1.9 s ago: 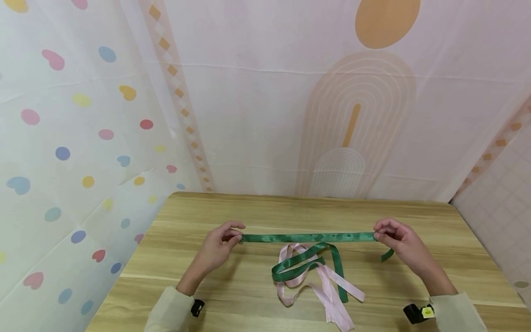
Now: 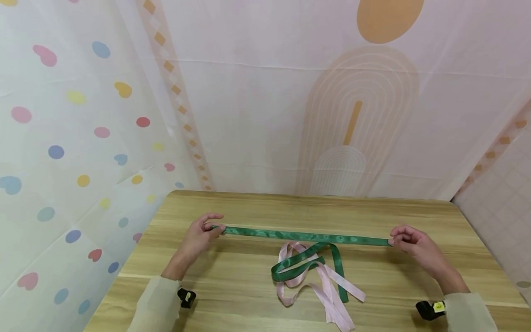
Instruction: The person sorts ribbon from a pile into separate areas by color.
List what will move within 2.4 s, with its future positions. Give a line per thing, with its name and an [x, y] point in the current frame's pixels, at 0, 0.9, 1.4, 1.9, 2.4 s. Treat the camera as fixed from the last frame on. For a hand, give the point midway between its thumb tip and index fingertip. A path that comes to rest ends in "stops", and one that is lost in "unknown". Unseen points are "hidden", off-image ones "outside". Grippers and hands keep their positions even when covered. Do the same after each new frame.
green satin ribbon: [305, 236] [306, 229] [305, 227] [305, 224] [305, 221]
right hand: [377, 237] [383, 231] [378, 227] [376, 222] [376, 221]

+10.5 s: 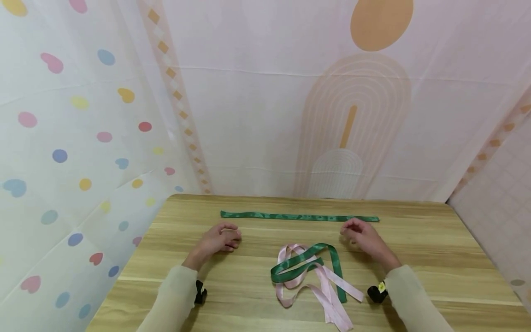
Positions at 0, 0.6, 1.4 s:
left hand: [227, 229] [259, 251] [268, 264]
right hand: [329, 228] [305, 241] [298, 253]

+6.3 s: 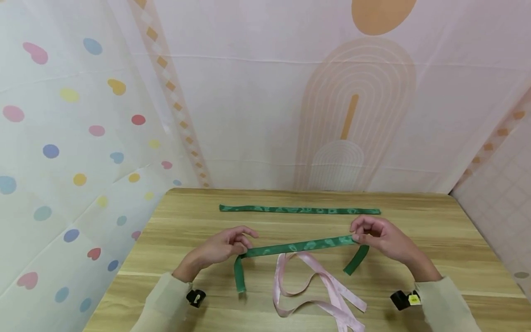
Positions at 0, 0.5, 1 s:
right hand: [340, 234] [348, 233] [353, 234]

